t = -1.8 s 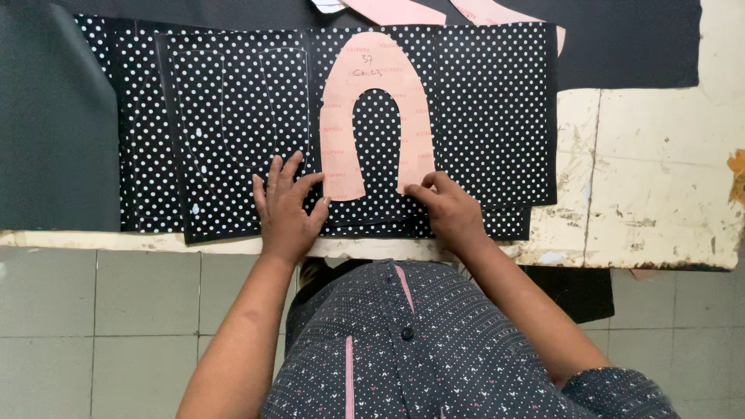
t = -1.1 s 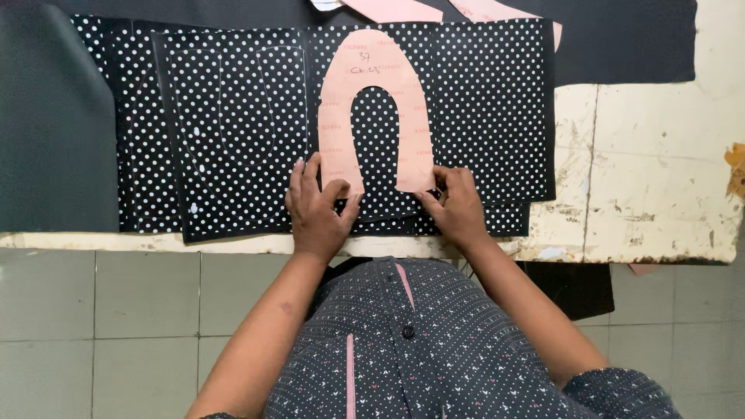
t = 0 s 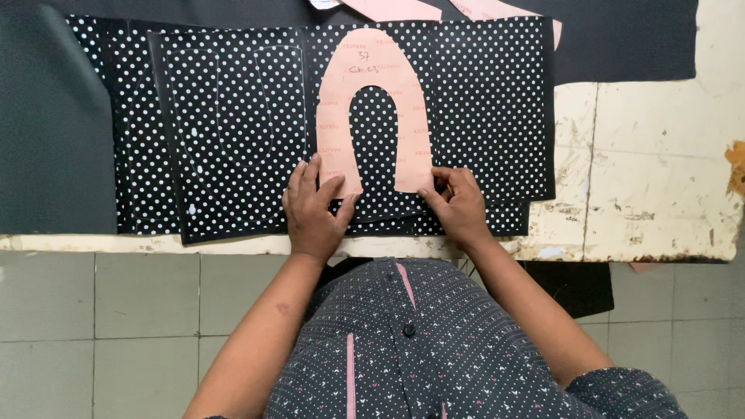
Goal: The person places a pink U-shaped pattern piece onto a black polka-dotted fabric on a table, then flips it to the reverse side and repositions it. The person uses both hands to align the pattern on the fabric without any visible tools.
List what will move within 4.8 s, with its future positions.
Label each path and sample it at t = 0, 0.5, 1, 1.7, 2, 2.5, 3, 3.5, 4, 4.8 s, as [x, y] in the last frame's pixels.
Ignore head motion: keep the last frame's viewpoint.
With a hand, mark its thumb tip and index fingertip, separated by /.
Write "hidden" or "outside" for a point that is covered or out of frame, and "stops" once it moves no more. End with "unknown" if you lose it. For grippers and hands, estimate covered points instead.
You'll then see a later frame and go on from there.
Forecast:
pink U-shaped pattern piece: [372, 76] [373, 76] [372, 76] [372, 77] [372, 78] [373, 81] [381, 84] [387, 86] [383, 82] [370, 78]
left hand: [354, 198]/[340, 181] [349, 197]/[341, 182] [346, 194]/[342, 183] [344, 185]/[345, 156] [340, 177]/[344, 127] [355, 145]/[361, 95] [357, 152]/[376, 91] [407, 156]/[401, 115] [358, 183]/[362, 109] [331, 160]/[315, 117]
right hand: [420, 192]/[433, 172] [420, 191]/[434, 172] [420, 195]/[405, 188] [382, 185]/[379, 162] [375, 138]/[374, 113] [385, 119]/[382, 88] [382, 57]/[377, 54] [320, 134]/[323, 129] [426, 146]/[441, 110] [422, 160]/[426, 121]

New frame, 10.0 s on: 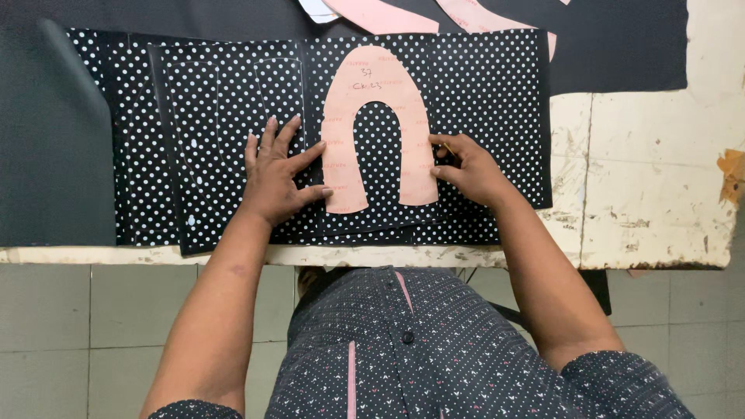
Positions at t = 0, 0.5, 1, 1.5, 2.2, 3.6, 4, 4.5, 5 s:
left hand: [336, 194]/[329, 143] [334, 191]/[327, 143] [332, 192]/[325, 144] [334, 194]/[325, 143] [335, 193]/[326, 143] [334, 196]/[321, 139] [327, 182]/[323, 139] [331, 185]/[314, 131] [331, 183]/[324, 140]

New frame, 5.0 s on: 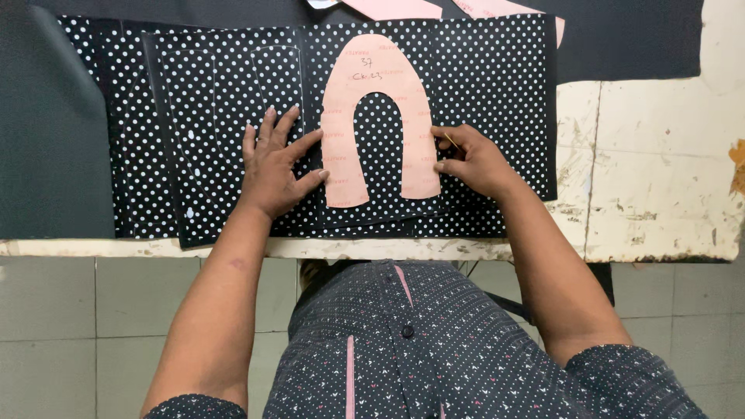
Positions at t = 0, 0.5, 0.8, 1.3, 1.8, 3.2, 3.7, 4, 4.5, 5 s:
thin gold marking pen: [451, 141] [447, 141] [419, 136] [404, 103] [430, 93] hidden hidden hidden hidden hidden
left hand: [331, 175]/[324, 131] [332, 177]/[326, 138] [356, 195]/[343, 158] [365, 201]/[344, 158] [361, 205]/[332, 156] stops
right hand: [428, 164]/[424, 125] [427, 168]/[425, 127] [409, 145]/[403, 125] [385, 112]/[387, 75] [395, 104]/[409, 63] [405, 204]/[388, 191] [406, 217]/[384, 197] [408, 218]/[387, 197] [427, 199]/[443, 169] [426, 200]/[441, 168]

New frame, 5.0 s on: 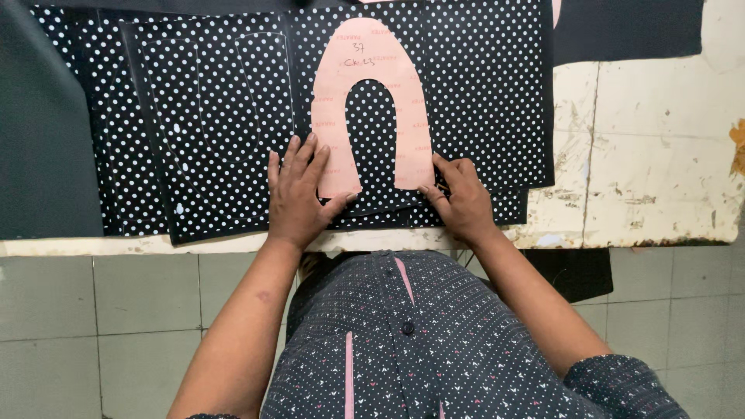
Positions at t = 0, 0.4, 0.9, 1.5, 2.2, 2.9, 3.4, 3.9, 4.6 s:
left hand: [355, 197]/[325, 150] [356, 199]/[325, 151] [355, 198]/[325, 151] [344, 187]/[327, 147] stops

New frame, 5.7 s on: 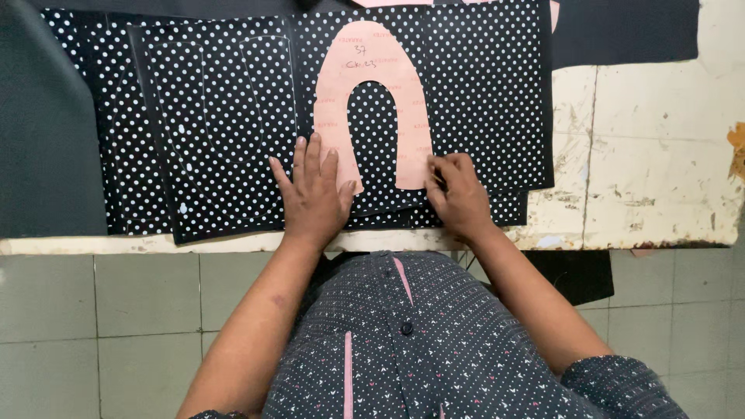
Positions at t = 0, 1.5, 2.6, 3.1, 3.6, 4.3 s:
thin gold marking pen: [435, 173] hidden hidden [398, 32] [441, 139] [438, 189]
left hand: [352, 185]/[331, 151] [426, 166]/[403, 123] [423, 194]/[403, 106] [418, 203]/[404, 98] [409, 194]/[386, 94] [399, 189]/[377, 89]
right hand: [427, 182]/[430, 161] [334, 188]/[336, 184] [338, 35]/[344, 34] [387, 18]/[391, 18] [441, 140]/[444, 139] [445, 190]/[446, 189]

